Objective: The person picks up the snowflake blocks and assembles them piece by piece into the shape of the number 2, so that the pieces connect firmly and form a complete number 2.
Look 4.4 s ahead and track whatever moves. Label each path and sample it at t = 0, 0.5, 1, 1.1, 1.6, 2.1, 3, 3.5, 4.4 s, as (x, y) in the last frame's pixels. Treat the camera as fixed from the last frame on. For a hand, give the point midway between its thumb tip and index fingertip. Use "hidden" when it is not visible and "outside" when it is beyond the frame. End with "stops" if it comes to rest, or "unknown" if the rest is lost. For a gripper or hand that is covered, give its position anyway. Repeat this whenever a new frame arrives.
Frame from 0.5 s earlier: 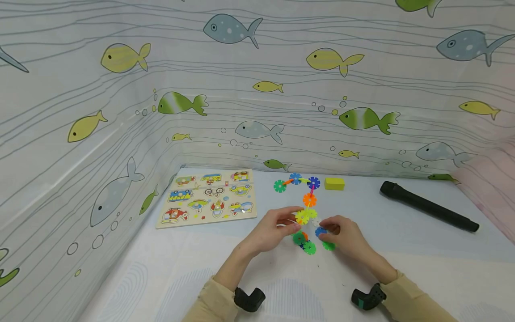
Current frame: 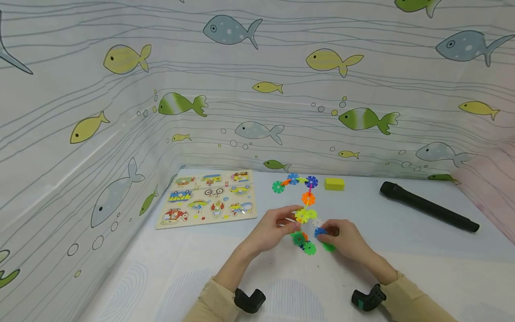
multicolored snowflake block chain: (308, 199) (313, 199) (313, 200) (314, 201) (312, 200) (313, 201) (312, 202) (310, 202) (322, 202)
blue snowflake block: (319, 233) (304, 240) (301, 242) (300, 242) (299, 242) (299, 242) (298, 242) (297, 241) (307, 238)
left hand: (298, 218) (302, 219) (304, 221) (305, 222) (303, 221) (304, 221) (303, 222) (301, 221) (303, 231)
right hand: (314, 236) (298, 244) (295, 247) (295, 246) (296, 245) (296, 246) (295, 244) (296, 242) (312, 222)

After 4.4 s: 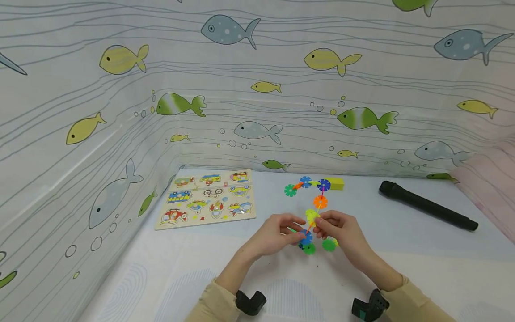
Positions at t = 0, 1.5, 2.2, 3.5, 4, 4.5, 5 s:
multicolored snowflake block chain: (320, 202) (316, 204) (306, 197) (301, 193) (300, 192) (306, 194) (307, 195)
orange snowflake block: (310, 228) (305, 228) (298, 223) (296, 219) (299, 219) (304, 221) (305, 222)
blue snowflake block: (306, 238) (301, 238) (296, 233) (296, 228) (298, 229) (302, 233) (303, 234)
yellow snowflake block: (336, 241) (336, 241) (336, 241) (342, 240) (324, 239) (301, 248) (301, 245)
left hand: (302, 231) (300, 232) (296, 226) (293, 222) (296, 220) (300, 222) (302, 224)
right hand: (311, 222) (307, 226) (317, 218) (336, 245) (317, 242) (296, 249) (291, 247)

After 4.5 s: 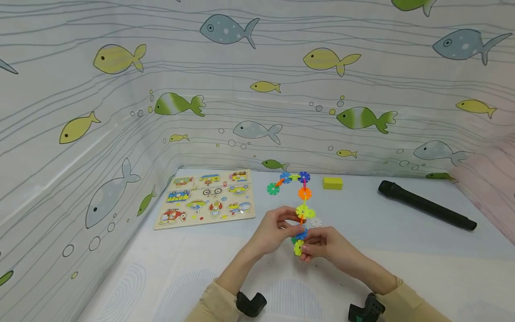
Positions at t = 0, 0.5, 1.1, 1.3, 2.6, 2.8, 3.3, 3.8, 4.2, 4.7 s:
multicolored snowflake block chain: (305, 194) (306, 195) (305, 193) (304, 192) (295, 189) (293, 189) (293, 190) (293, 190) (300, 191) (315, 202)
left hand: (299, 222) (300, 224) (299, 220) (299, 221) (296, 217) (296, 217) (298, 218) (299, 219) (298, 218) (307, 228)
right hand: (295, 248) (290, 246) (288, 247) (288, 248) (288, 242) (289, 243) (291, 243) (293, 242) (291, 238) (307, 221)

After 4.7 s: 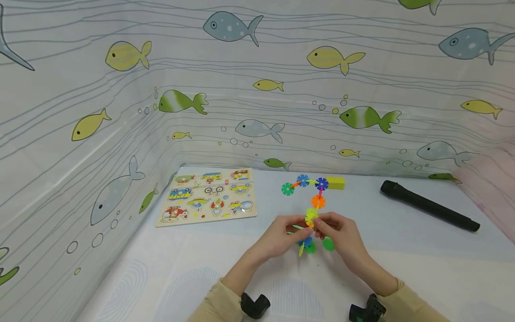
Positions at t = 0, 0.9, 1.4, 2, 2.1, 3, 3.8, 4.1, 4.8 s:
multicolored snowflake block chain: (318, 201) (325, 197) (317, 186) (313, 181) (313, 181) (317, 185) (313, 184) stops
orange snowflake block: (310, 226) (311, 221) (304, 210) (304, 207) (303, 207) (309, 211) stops
blue snowflake block: (306, 240) (306, 230) (299, 218) (299, 216) (300, 216) (306, 220) stops
yellow snowflake block: (301, 250) (303, 238) (297, 227) hidden hidden hidden hidden hidden hidden
green snowflake block: (328, 243) (328, 243) (328, 243) (319, 244) (313, 242) (301, 244) stops
left hand: (309, 228) (305, 233) (298, 221) (297, 218) (298, 218) (304, 222) stops
right hand: (310, 221) (317, 214) (322, 247) (315, 245) (309, 244) (297, 247) stops

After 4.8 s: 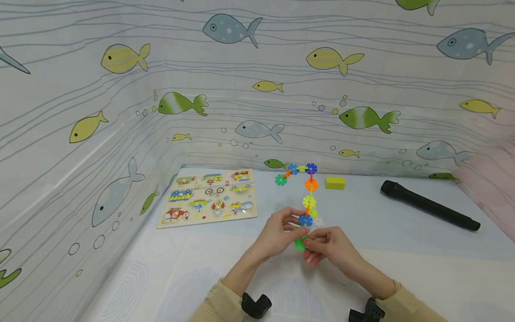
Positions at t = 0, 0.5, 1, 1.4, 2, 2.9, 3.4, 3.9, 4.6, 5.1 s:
multicolored snowflake block chain: (311, 185) (308, 183) (306, 183) (314, 187) (309, 186) (314, 188) (317, 190) (319, 192) stops
green snowflake block: (301, 243) (300, 240) (301, 239) (296, 239) (294, 235) (295, 236) (297, 237) stops
green snowflake block: hidden hidden hidden hidden (309, 246) (306, 234) (304, 232) (304, 234) stops
left hand: (304, 223) (302, 221) (303, 220) (300, 220) (296, 216) (296, 215) (298, 217) (301, 218) stops
right hand: (297, 245) (295, 247) (296, 244) (297, 244) (305, 246) (305, 239) (304, 237) (303, 237) (304, 238) (299, 239)

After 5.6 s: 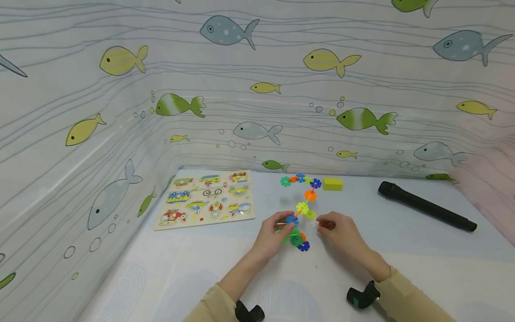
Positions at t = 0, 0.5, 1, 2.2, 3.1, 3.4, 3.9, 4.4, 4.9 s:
multicolored snowflake block chain: (311, 196) (308, 196) (309, 196) (311, 197) (314, 196) (314, 196) (312, 193) (306, 191) (299, 186)
orange snowflake block: (297, 215) (295, 216) (296, 217) (298, 217) (300, 216) (301, 217) (298, 214) (294, 212) (286, 205)
blue snowflake block: (292, 221) (290, 223) (291, 223) (293, 225) (296, 222) (296, 223) (293, 221) (289, 219) (281, 213)
white snowflake block: (315, 224) (315, 224) (310, 231) (303, 236) (303, 235) (302, 236) (301, 235) (297, 232) (289, 226)
left hand: (290, 220) (288, 221) (288, 221) (290, 222) (293, 221) (293, 222) (291, 221) (286, 219) (278, 212)
right hand: (312, 226) (313, 226) (307, 232) (298, 235) (301, 235) (300, 235) (300, 233) (313, 219) (290, 235)

